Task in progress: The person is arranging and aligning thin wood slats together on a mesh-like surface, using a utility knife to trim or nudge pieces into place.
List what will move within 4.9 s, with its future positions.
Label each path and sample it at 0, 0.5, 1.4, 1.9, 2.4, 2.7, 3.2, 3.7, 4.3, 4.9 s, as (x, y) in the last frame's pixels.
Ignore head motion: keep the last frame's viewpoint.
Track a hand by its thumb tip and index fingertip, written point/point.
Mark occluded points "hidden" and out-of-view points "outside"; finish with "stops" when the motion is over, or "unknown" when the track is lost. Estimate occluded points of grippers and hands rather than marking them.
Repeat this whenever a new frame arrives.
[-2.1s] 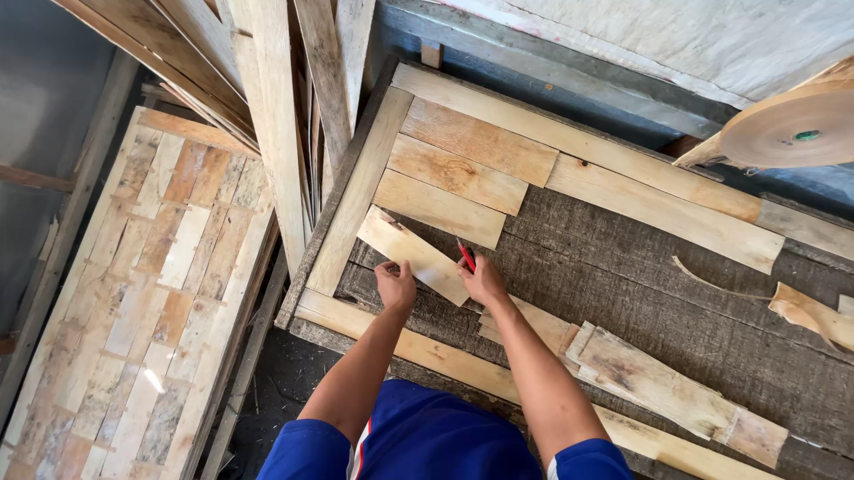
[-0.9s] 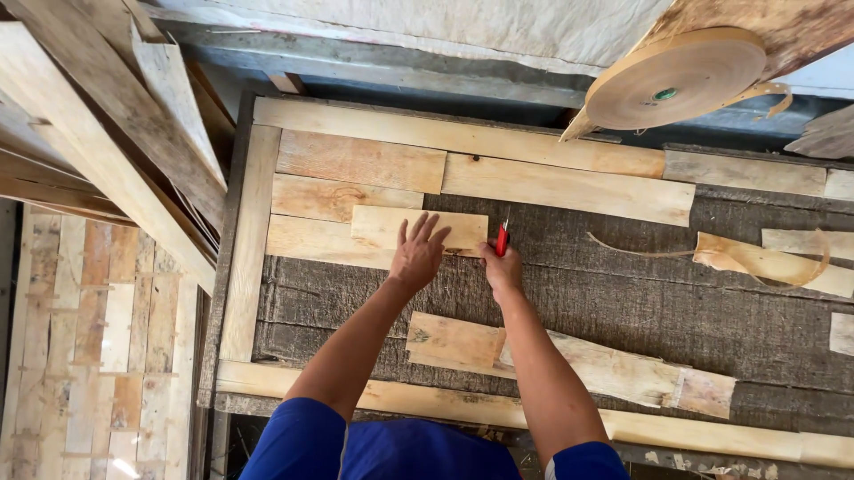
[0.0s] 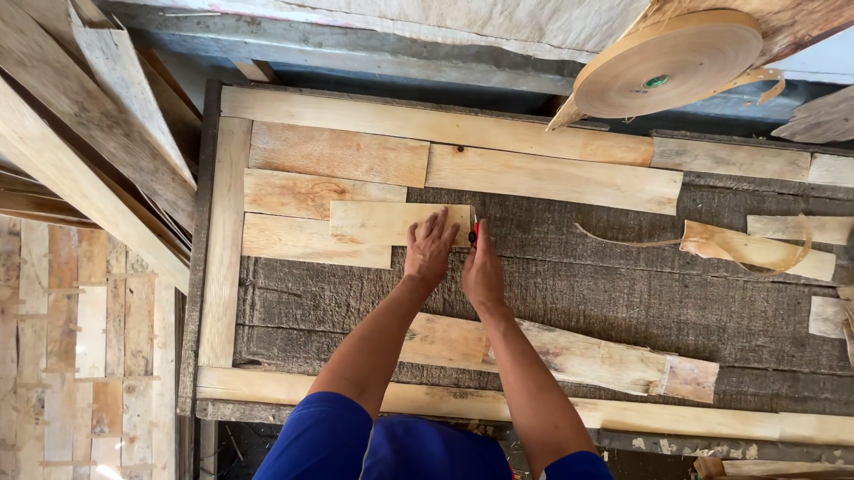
red utility knife: (474, 235) (472, 233) (468, 237) (466, 239) (466, 242) (465, 247) (465, 256) (465, 269) (469, 241) (466, 234)
right hand: (471, 250)/(487, 219) (468, 249)/(485, 219) (466, 250)/(483, 217) (464, 252)/(482, 220) (462, 256)/(480, 225) (460, 262)/(480, 230) (459, 275)/(480, 240) (457, 290)/(481, 255) (466, 256)/(483, 222) (462, 249)/(480, 215)

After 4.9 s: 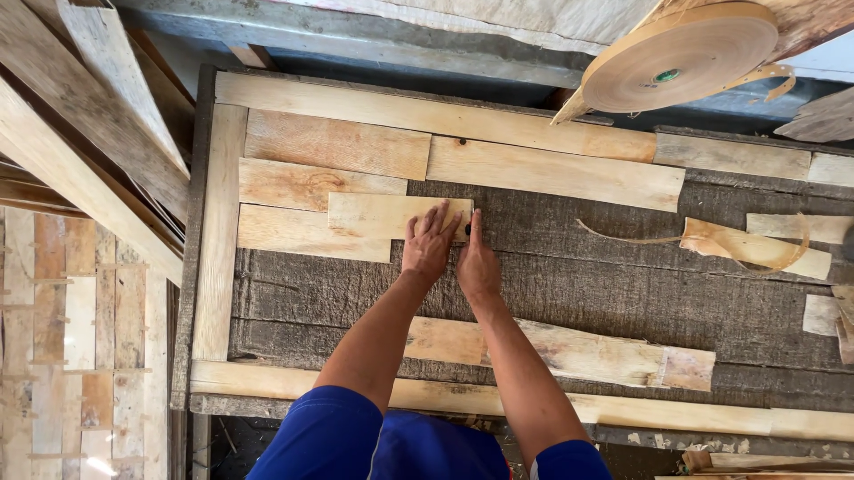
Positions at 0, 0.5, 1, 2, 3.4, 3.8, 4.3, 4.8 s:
red utility knife: (468, 229) (469, 228) (471, 243) (475, 273) (470, 232) (469, 233) (469, 231) hidden
right hand: (464, 244)/(483, 210) (465, 242)/(482, 208) (464, 256)/(481, 221) (470, 289)/(492, 257) (464, 246)/(483, 213) (464, 245)/(484, 213) (465, 246)/(484, 211) (465, 258)/(482, 224)

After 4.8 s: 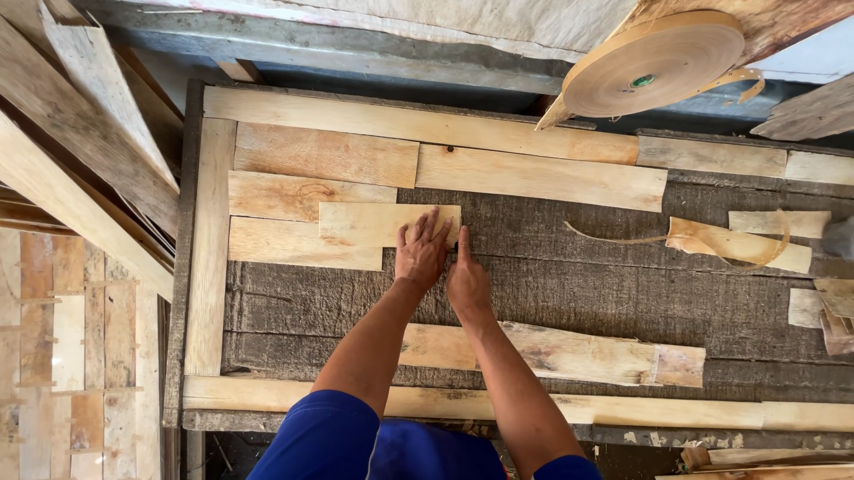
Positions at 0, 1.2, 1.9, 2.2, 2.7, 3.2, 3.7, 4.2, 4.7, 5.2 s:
right hand: (455, 262)/(471, 228) (454, 286)/(470, 249) (460, 274)/(478, 240) (458, 256)/(475, 220) (454, 272)/(473, 235) (455, 295)/(472, 259) (465, 269)/(483, 234) (459, 261)/(478, 226) stops

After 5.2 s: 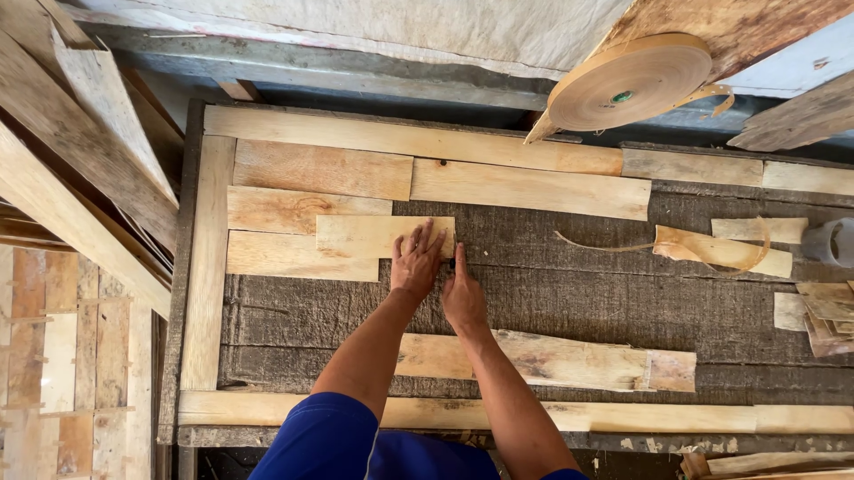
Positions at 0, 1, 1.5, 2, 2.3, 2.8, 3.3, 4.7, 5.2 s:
red utility knife: (454, 264) (469, 294) (464, 251) (460, 246) (460, 259) (464, 304) (517, 277) (532, 232) (532, 232)
left hand: (442, 261)/(444, 230) (442, 259)/(445, 231) (439, 263)/(445, 232) (441, 262)/(445, 232) (440, 266)/(445, 231) (440, 260)/(445, 231) (436, 260)/(439, 231) (430, 256)/(432, 234) (439, 243)/(445, 234)
right hand: (449, 277)/(466, 243) (454, 299)/(470, 263) (454, 259)/(470, 225) (452, 259)/(467, 225) (452, 269)/(466, 233) (454, 306)/(466, 270) (499, 276)/(507, 269) (459, 242)/(454, 234) (478, 252)/(480, 242)

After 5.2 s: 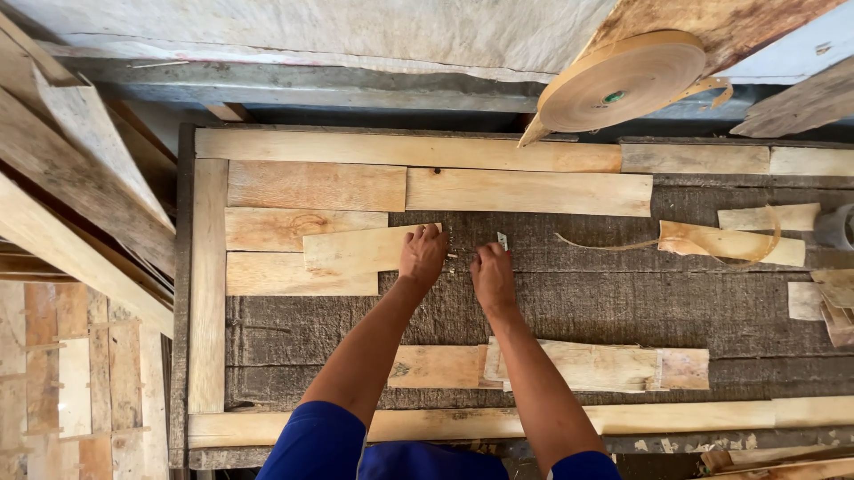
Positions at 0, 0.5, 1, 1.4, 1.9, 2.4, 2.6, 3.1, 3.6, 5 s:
left hand: (435, 252)/(442, 242) (429, 252)/(439, 239) (430, 249)/(440, 239) (434, 249)/(445, 239) (441, 261)/(451, 255) (444, 252)/(448, 250) (436, 246)/(436, 241) (429, 246)/(429, 244) (431, 202)/(430, 200) (429, 179)/(433, 178)
right hand: (476, 259)/(477, 248) (484, 262)/(475, 255) (481, 259)/(476, 252) (478, 264)/(475, 256) (460, 270)/(459, 267) (446, 272)/(446, 269) (447, 274)/(450, 269) (443, 264)/(447, 261) (449, 195)/(450, 195) (456, 210)/(453, 205)

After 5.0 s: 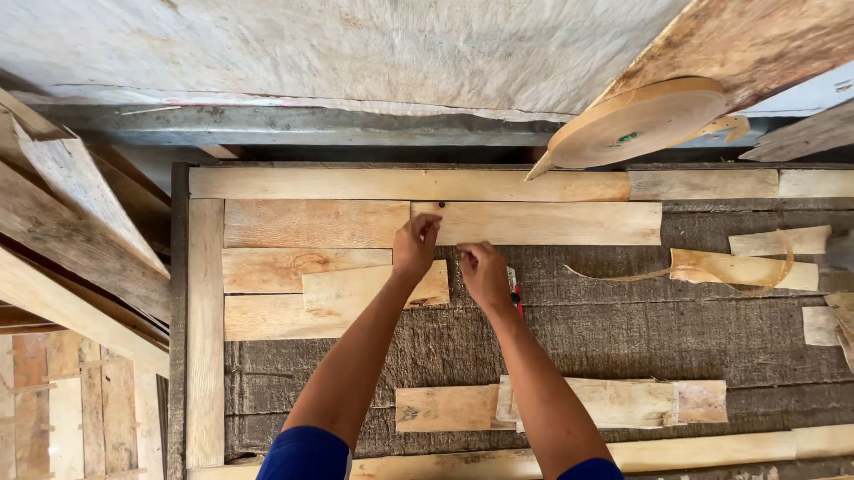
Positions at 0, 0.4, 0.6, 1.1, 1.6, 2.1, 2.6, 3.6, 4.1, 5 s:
short pale wood veneer slat: (374, 288) (374, 288) (374, 288) (374, 288) (374, 288) (374, 288) (381, 288) (387, 325) (387, 349) (327, 356)
left hand: (434, 224)/(438, 221) (429, 261)/(431, 256) (426, 258)/(428, 254) (418, 243)/(420, 238) (404, 256)/(406, 226) (390, 260)/(409, 223) (401, 275)/(404, 255) (426, 341)/(398, 288) (403, 348)/(374, 316) (291, 399)/(282, 376)
right hand: (463, 256)/(460, 249) (456, 271)/(460, 268) (459, 259)/(463, 258) (467, 181)/(466, 171) (435, 248)/(443, 203) (446, 248)/(447, 214) (429, 274)/(435, 239) (437, 327)/(465, 287) (427, 331)/(424, 325) (332, 390)/(318, 345)

